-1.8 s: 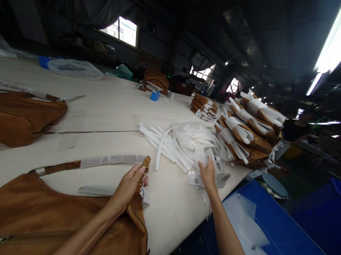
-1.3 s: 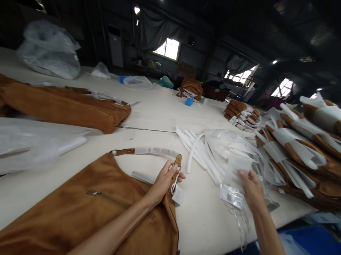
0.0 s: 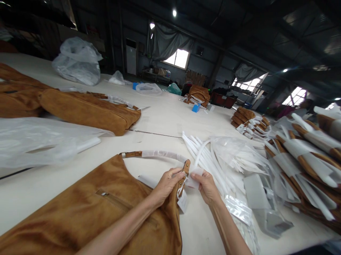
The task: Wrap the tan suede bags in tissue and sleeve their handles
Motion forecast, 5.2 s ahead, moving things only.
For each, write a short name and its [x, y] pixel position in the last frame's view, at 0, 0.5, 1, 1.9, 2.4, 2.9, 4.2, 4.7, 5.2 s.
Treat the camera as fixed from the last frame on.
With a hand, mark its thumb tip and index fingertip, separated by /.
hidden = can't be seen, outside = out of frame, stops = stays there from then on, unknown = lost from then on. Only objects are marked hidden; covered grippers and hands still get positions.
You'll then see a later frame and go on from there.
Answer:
tan suede shoulder bag: [100, 212] [106, 207] [101, 216] [104, 212] [104, 211] [103, 212] hidden hidden [173, 206]
small white wrapping sheet: [194, 178] [194, 176] [188, 174] [186, 172] [181, 166] [174, 165] hidden [190, 173] [190, 174]
left hand: [186, 172]/[187, 175] [185, 171]/[184, 179] [178, 165]/[176, 164] [184, 166]/[181, 167] [184, 164]/[182, 165] [175, 157]/[175, 161] unknown
right hand: [192, 174]/[191, 172] [191, 173]/[190, 170] [189, 170]/[190, 169] [194, 167]/[190, 167] [186, 169]/[184, 165] [180, 168]/[179, 169] [186, 172]/[191, 161] [188, 165]/[190, 170] [194, 167]/[192, 173]

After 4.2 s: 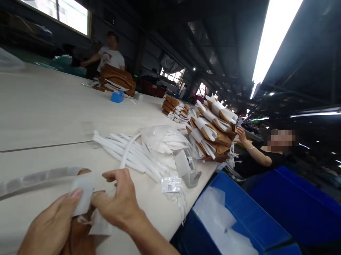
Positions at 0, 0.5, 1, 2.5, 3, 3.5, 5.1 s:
small white wrapping sheet: hidden [91, 199] [92, 200] [100, 196] [90, 203] [83, 206] hidden
piece of clear tape: hidden hidden hidden [201, 181] [166, 193] [94, 202] hidden
right hand: [92, 198]/[100, 177] [87, 188]/[97, 192] [96, 187]/[100, 194] [200, 181]/[202, 184] [169, 194]/[171, 200] [97, 201]/[108, 206] unknown

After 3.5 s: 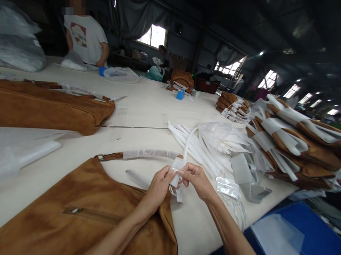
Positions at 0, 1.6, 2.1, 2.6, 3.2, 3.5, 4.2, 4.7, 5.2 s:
tan suede shoulder bag: [91, 212] hidden hidden [41, 247] outside [96, 247] outside outside outside

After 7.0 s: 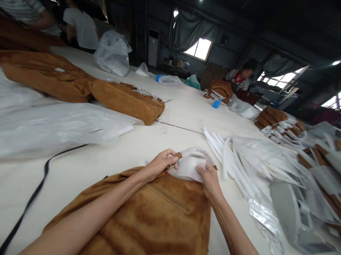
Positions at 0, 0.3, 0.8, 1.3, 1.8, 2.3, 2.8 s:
tan suede shoulder bag: [149, 216] [144, 210] [146, 214] [143, 219] [141, 220] [143, 217] [142, 212]
small white wrapping sheet: [189, 168] [183, 167] [177, 163] [175, 161] [175, 165] [175, 165] [174, 162]
left hand: [181, 158]/[178, 160] [181, 158]/[177, 159] [178, 162]/[169, 148] [176, 155]/[171, 152] [176, 160]/[176, 155] [175, 165]/[177, 160] [175, 165]/[172, 167]
right hand: [198, 167]/[199, 165] [184, 161]/[185, 158] [179, 162]/[181, 158] [176, 169]/[178, 162] [176, 171]/[177, 166] [189, 174]/[185, 165] [177, 163]/[180, 167]

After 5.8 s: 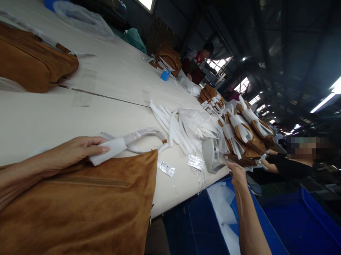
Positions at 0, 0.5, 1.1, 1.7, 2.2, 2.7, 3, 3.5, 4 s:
tan suede shoulder bag: hidden [58, 221] [17, 242] [26, 202] outside outside [20, 224] [18, 244] [33, 250]
small white wrapping sheet: hidden [105, 149] [102, 150] [98, 153] [100, 143] [97, 148] [104, 151] [97, 144] [81, 117]
piece of clear tape: [225, 163] [217, 178] [101, 149] [100, 156] [105, 154] [109, 153] [111, 153] hidden hidden
right hand: [226, 161]/[227, 164] [215, 172]/[218, 176] [101, 151]/[108, 161] [100, 154]/[106, 164] unknown

